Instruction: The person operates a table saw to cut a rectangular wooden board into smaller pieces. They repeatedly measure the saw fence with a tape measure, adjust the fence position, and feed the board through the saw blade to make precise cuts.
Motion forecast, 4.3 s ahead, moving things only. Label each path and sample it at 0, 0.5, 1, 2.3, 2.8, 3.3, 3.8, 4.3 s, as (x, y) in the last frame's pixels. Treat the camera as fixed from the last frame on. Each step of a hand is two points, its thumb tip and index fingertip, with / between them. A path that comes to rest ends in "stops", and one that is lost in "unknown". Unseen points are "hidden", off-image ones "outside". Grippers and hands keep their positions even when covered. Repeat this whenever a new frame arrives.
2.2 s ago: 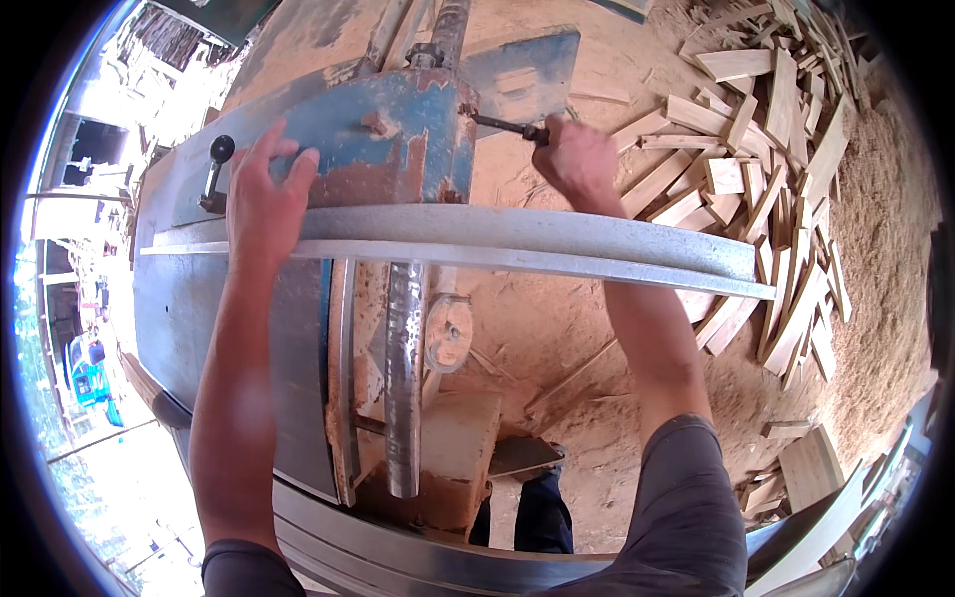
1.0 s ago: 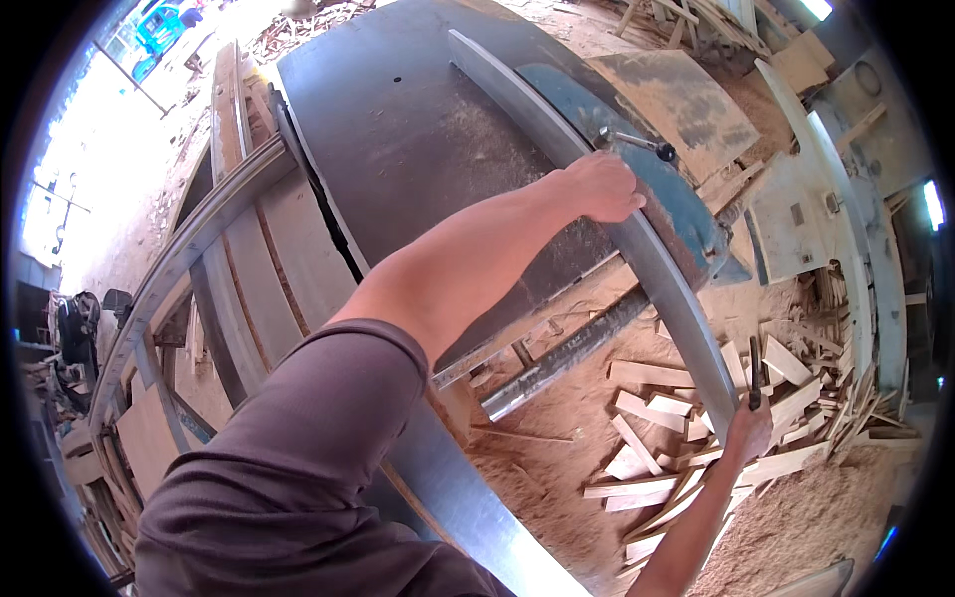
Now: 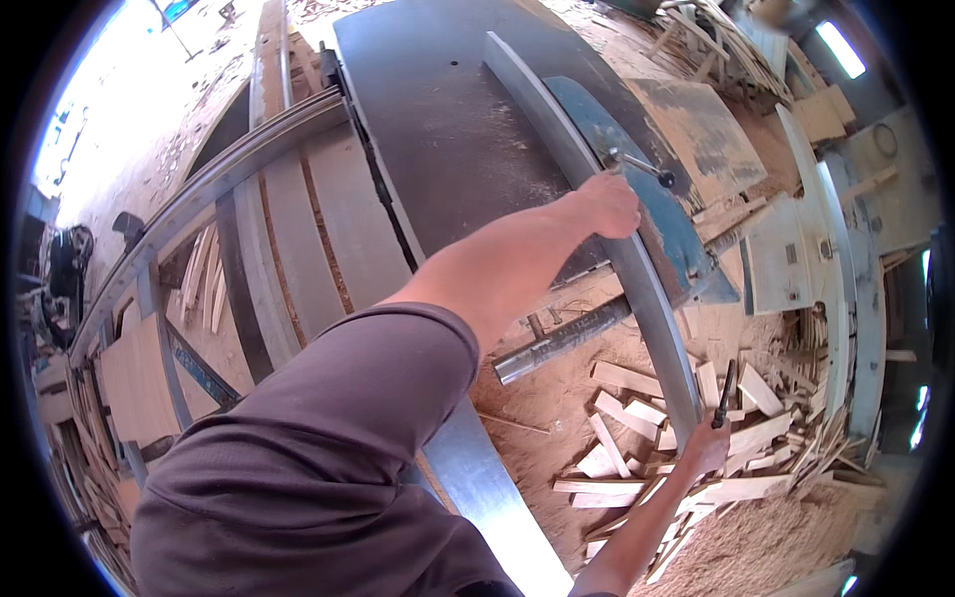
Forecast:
metal rip fence with blue base: (627, 236) (629, 234) (670, 215) stops
dark metal hand tool: (725, 400) (729, 418) (492, 477) hidden (407, 472) stops
yellow tape measure: hidden hidden hidden (309, 369) (241, 320) (264, 254) (267, 245) (268, 245)
left hand: (635, 218)/(614, 216) (584, 299)/(605, 268) (398, 507)/(414, 494) (307, 386)/(316, 368) (248, 311)/(244, 323) (281, 240)/(273, 259) (282, 233)/(274, 248) (281, 232)/(273, 248)
right hand: (713, 415)/(716, 422) (713, 420)/(715, 421) (481, 501)/(500, 490) (329, 382)/(343, 353) (478, 195)/(475, 199) (498, 143)/(496, 149) (509, 133)/(510, 138) (510, 132)/(510, 139)

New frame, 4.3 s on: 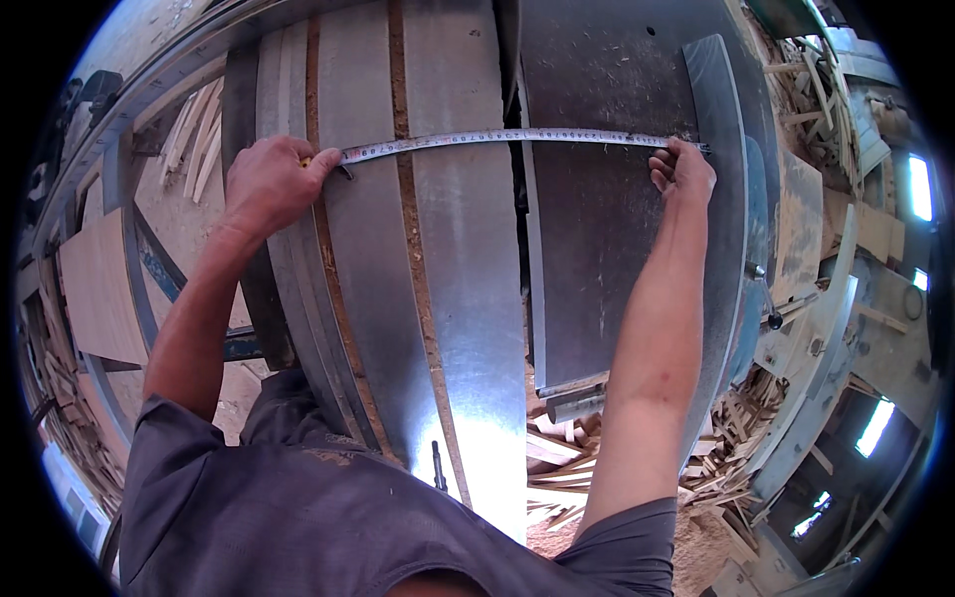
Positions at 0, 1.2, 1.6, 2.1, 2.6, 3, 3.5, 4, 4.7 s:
metal rip fence with blue base: (725, 246) (665, 264) (673, 284) (679, 264) (702, 266) (718, 187) stops
yellow tape measure: (306, 163) (710, 257) (721, 286) (698, 276) (395, 437) (295, 445) (292, 432) (301, 388) (272, 343)
rectangular plywood board: (100, 291) (100, 291) (100, 291) (100, 291) (100, 291) (100, 291) (100, 291) (100, 291) (90, 227)
left hand: (335, 153)/(312, 164) (752, 276)/(735, 241) (764, 305)/(751, 272) (748, 283)/(733, 262) (427, 411)/(405, 434) (313, 438)/(313, 426) (310, 415)/(335, 407) (129, 262)/(136, 261) (114, 267)/(115, 256)
right hand: (673, 140)/(667, 145) (688, 437)/(676, 438) (657, 439)/(655, 432) (674, 446)/(668, 444) (687, 449)/(683, 443) (400, 454)/(399, 433) (305, 412)/(280, 397) (325, 348)/(304, 359) (285, 293)/(268, 310)

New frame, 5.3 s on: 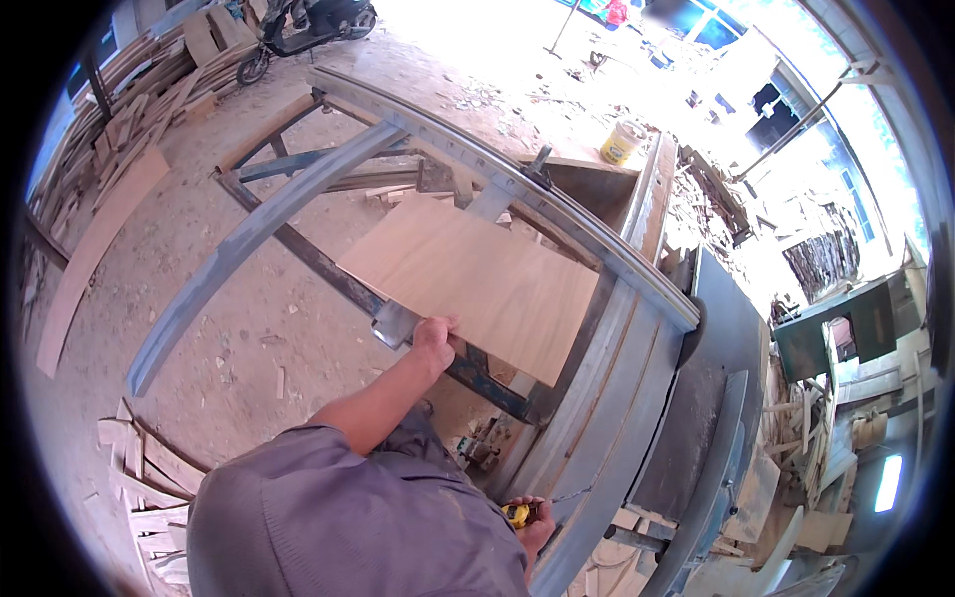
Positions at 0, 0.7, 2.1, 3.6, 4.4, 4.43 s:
rectangular plywood board: (470, 284) (522, 282) (576, 312) (584, 304) (604, 318) (606, 318)
left hand: (456, 316)/(451, 314) (503, 328)/(505, 322) (526, 324)/(524, 321) (497, 285)/(498, 282) (518, 302)/(522, 305) (520, 307)/(523, 312)
right hand: (551, 502)/(537, 502) (542, 525)/(526, 523) (539, 513)/(526, 510) (547, 503)/(536, 505) stops

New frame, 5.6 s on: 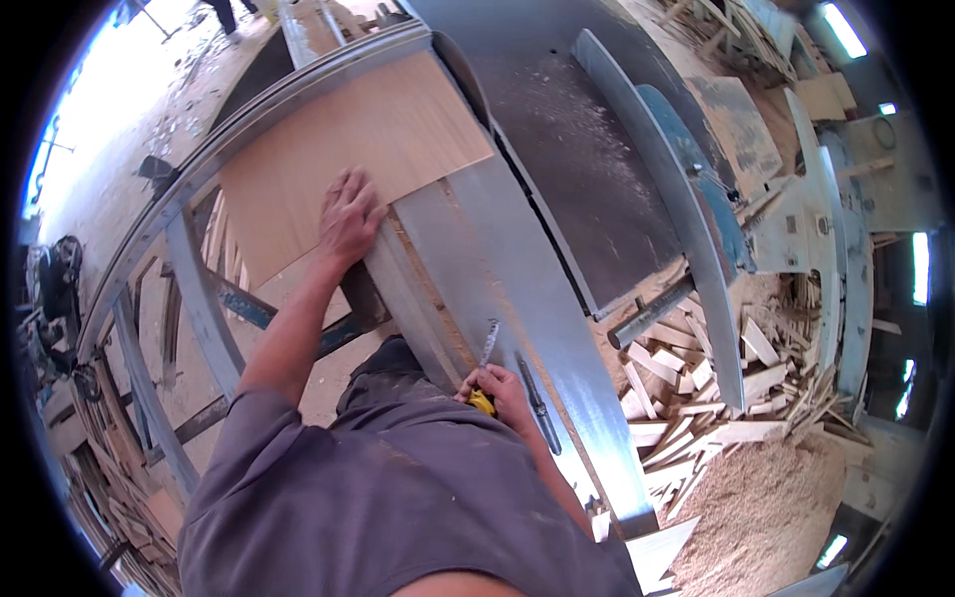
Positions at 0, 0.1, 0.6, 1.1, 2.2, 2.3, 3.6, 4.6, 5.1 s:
sliding saw table with crosscut fence: (455, 246) (455, 246) (455, 246) (455, 246) (455, 246) (455, 246) (445, 229) (447, 220) (448, 218)
left hand: (382, 214)/(371, 188) (385, 208)/(377, 187) (346, 205)/(336, 191) (268, 223)/(254, 217) (408, 185)/(396, 165) (407, 185)/(395, 164) (404, 176)/(391, 157) stops

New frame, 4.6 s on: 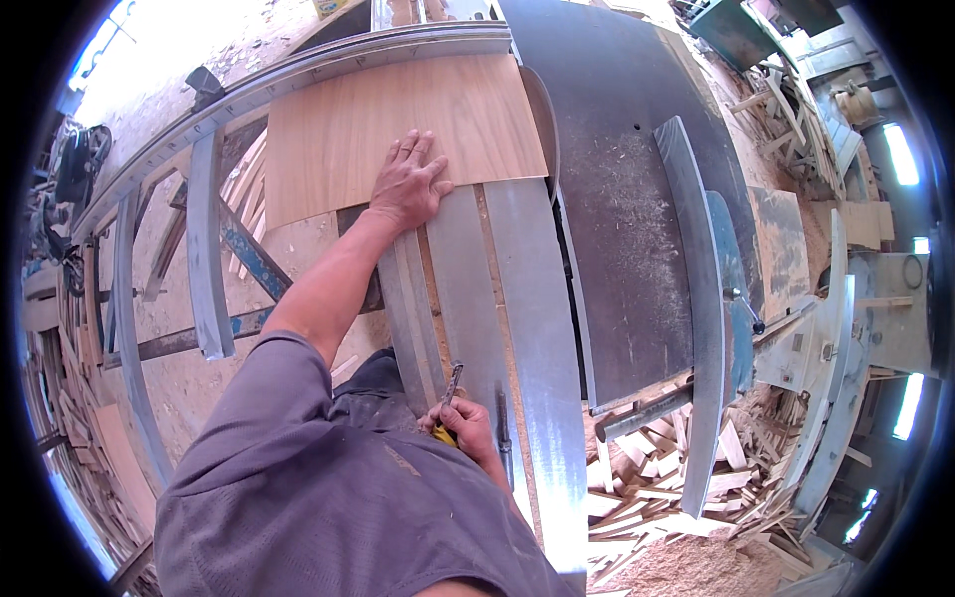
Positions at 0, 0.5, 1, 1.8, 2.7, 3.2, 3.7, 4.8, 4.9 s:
yellow tape measure: (443, 434) (443, 433) (442, 435) (432, 430) (487, 276) (357, 245) (395, 227) stops
rectangular plywood board: (403, 131) (406, 128) (408, 132) (411, 136) (434, 134) stops
left hand: (448, 183)/(442, 160) (446, 183)/(444, 159) (448, 184)/(453, 163) (443, 182)/(450, 163) (498, 279)/(500, 262) (371, 241)/(358, 246) (408, 222)/(393, 224) stops
right hand: (441, 409)/(432, 416) (439, 408)/(431, 416) (436, 409)/(429, 419) (419, 405)/(418, 417) (524, 257)/(509, 259) (630, 198)/(626, 202) (648, 198)/(643, 202) (649, 199)/(645, 203) unknown

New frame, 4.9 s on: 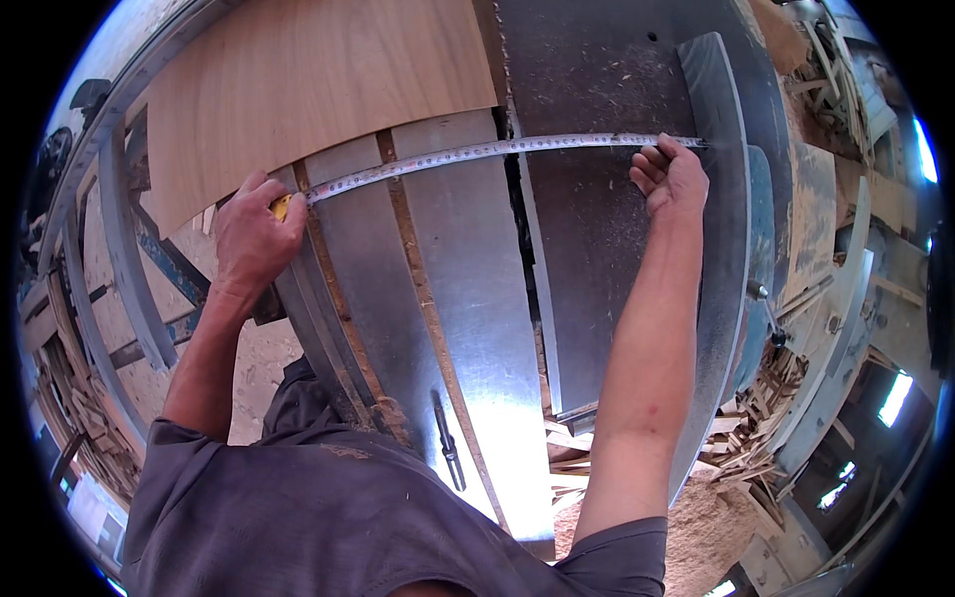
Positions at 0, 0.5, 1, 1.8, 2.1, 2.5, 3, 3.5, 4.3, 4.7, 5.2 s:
metal rip fence with blue base: (725, 254) (725, 254) (725, 254) (725, 254) (687, 281) (688, 282) (691, 287) (701, 281) (704, 274) (700, 283) (739, 331)
yellow tape measure: (282, 207) (281, 207) (279, 204) (517, 182) (753, 251) (748, 244) (740, 235) (641, 295) (696, 234) (658, 259) (505, 376)
left hand: (297, 196)/(284, 201) (298, 198)/(285, 202) (298, 194)/(285, 199) (556, 168)/(522, 177) (770, 267)/(762, 248) (761, 259)/(749, 241) (753, 255)/(746, 238) (630, 255)/(628, 250) (690, 242)/(702, 214) (669, 256)/(666, 224) (496, 397)/(525, 338)

